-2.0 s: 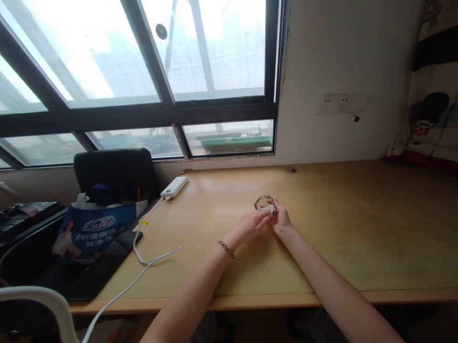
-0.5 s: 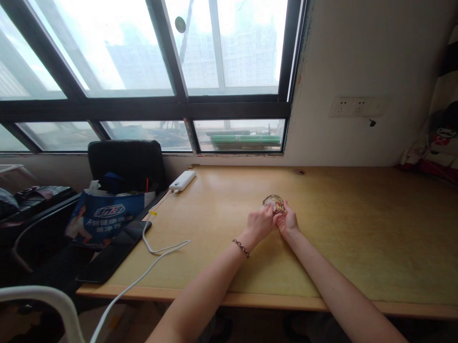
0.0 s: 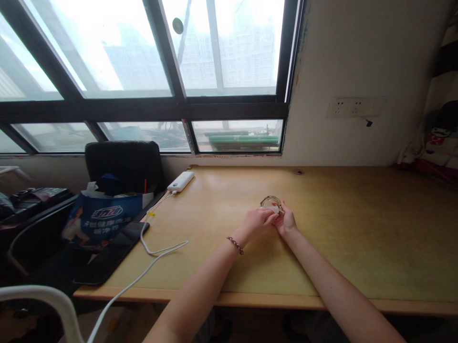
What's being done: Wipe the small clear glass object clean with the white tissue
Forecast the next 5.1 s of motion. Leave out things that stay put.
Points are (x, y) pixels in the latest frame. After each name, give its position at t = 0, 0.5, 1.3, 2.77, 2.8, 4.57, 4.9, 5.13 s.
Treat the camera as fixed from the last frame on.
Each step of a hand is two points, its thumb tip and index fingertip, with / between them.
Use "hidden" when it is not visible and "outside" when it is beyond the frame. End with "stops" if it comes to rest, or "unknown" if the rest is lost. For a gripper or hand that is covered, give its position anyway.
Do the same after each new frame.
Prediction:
small clear glass ashtray: (271, 206) (274, 204) (271, 201) (273, 201) (273, 200) (275, 214) (280, 203) (286, 201)
white tissue: (273, 210) (268, 200) (275, 208) (262, 199) (261, 200) (279, 204) (280, 201) (289, 205)
left hand: (276, 216)/(273, 221) (280, 219)/(276, 201) (276, 212)/(276, 197) (262, 199)/(266, 190) (260, 198)/(267, 191) (276, 220)/(282, 206) (289, 234)/(294, 215) (287, 230)/(293, 212)
right hand: (281, 201)/(275, 204) (284, 198)/(277, 200) (280, 199)/(276, 200) (270, 211)/(273, 195) (270, 212)/(273, 195) (283, 197)/(271, 204) (292, 197)/(278, 199) (291, 200)/(281, 198)

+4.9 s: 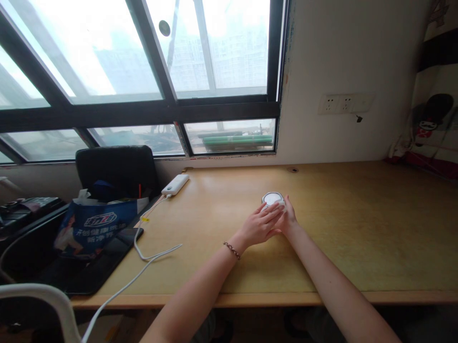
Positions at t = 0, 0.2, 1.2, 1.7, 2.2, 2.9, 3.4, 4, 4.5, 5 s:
small clear glass ashtray: (273, 202) (280, 200) (270, 211) (273, 209) (280, 204) (279, 203) (275, 208) (271, 214) (275, 208) (265, 208)
left hand: (281, 233)/(286, 213) (280, 228)/(285, 210) (259, 207)/(268, 199) (263, 210)/(268, 199) (270, 216)/(273, 202) (282, 227)/(285, 211) (282, 228)/(286, 212) (267, 211)/(271, 201) (268, 214)/(271, 202) (274, 219)/(278, 206)
right hand: (285, 195)/(271, 198) (285, 198)/(274, 196) (275, 200)/(263, 205) (279, 199)/(270, 200) (291, 197)/(282, 195) (289, 197)/(280, 197) unknown

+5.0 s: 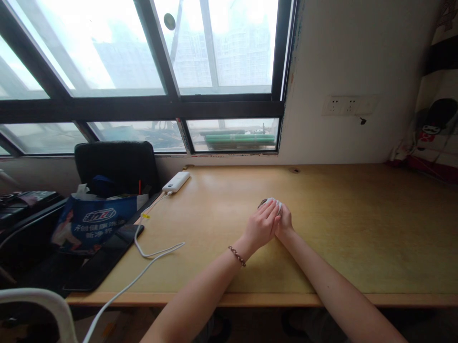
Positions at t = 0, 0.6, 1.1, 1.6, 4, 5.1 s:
small clear glass ashtray: (268, 208) (284, 203) (283, 203) (275, 209) (277, 214) (270, 207)
white tissue: (277, 204) (279, 206) (277, 205) (265, 201) (276, 205) (263, 221)
left hand: (279, 219)/(282, 206) (281, 223)/(285, 209) (279, 222)/(283, 207) (259, 203)/(267, 198) (278, 217)/(281, 204) (260, 204)/(271, 208)
right hand: (276, 205)/(273, 205) (294, 202)/(287, 199) (291, 202)/(284, 199) (281, 199)/(270, 200) (277, 200)/(270, 200) (266, 213)/(269, 197)

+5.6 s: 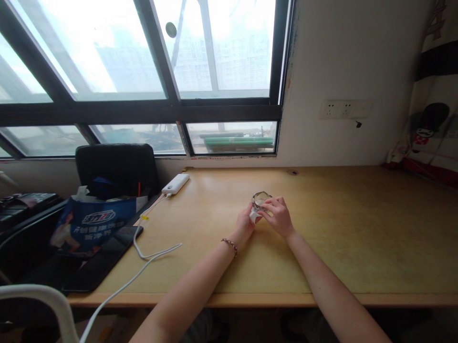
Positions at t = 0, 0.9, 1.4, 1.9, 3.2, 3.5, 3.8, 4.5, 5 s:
small clear glass ashtray: (262, 202) (327, 190) (334, 192) stops
white tissue: (254, 214) (254, 207) (256, 211) (259, 212) (268, 212) (270, 214) (272, 221) (272, 219) (270, 214)
left hand: (254, 204)/(259, 203) (252, 204)/(253, 203) (254, 205)/(257, 204) (257, 206)/(260, 205) (258, 206)/(261, 207) (261, 207)/(265, 209) (265, 213)/(267, 216) (267, 217)/(269, 216) (263, 212)/(266, 213)
right hand: (261, 214)/(261, 208) (321, 194)/(325, 196) (330, 196)/(335, 197) (315, 194)/(316, 186) (281, 205)/(279, 207) (277, 210)/(276, 211) (276, 210)/(275, 212) (278, 206)/(275, 205) (275, 212)/(272, 211)

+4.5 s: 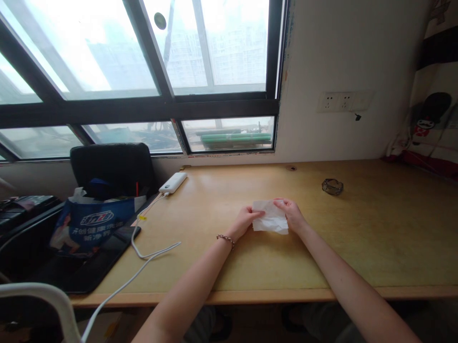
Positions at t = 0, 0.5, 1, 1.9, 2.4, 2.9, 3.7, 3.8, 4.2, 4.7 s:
white tissue: (270, 216) (267, 211) (270, 206) (269, 210) (276, 210) (270, 221) (266, 210) (267, 212) (270, 215) (269, 217)
left hand: (265, 214)/(266, 213) (261, 209)/(263, 210) (261, 211)/(263, 211) (255, 214)/(259, 211) (259, 221)/(264, 224) (270, 217)/(273, 219) (267, 214)/(269, 207) (269, 216)/(270, 209) (270, 216)/(266, 202) (268, 214)/(277, 220)
right hand: (276, 203)/(273, 202) (272, 209)/(269, 208) (277, 206)/(275, 204) (280, 208)/(280, 209) (281, 199)/(285, 193) (273, 205)/(274, 199) (272, 207)/(260, 206) (274, 205)/(261, 203) (282, 197)/(267, 198) unknown

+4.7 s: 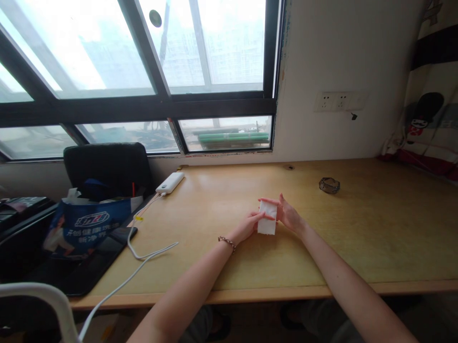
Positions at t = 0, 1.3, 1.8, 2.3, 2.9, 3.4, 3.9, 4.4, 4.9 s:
white tissue: (267, 216) (268, 202) (266, 203) (268, 203) (268, 200) (264, 206) (267, 207) stops
left hand: (266, 213)/(274, 219) (253, 203)/(258, 206) (254, 204)/(251, 198) (257, 206)/(256, 204) (256, 206)/(258, 209) (259, 207)/(262, 209) (261, 209)/(264, 211) (259, 207)/(262, 210) (256, 204)/(253, 199)

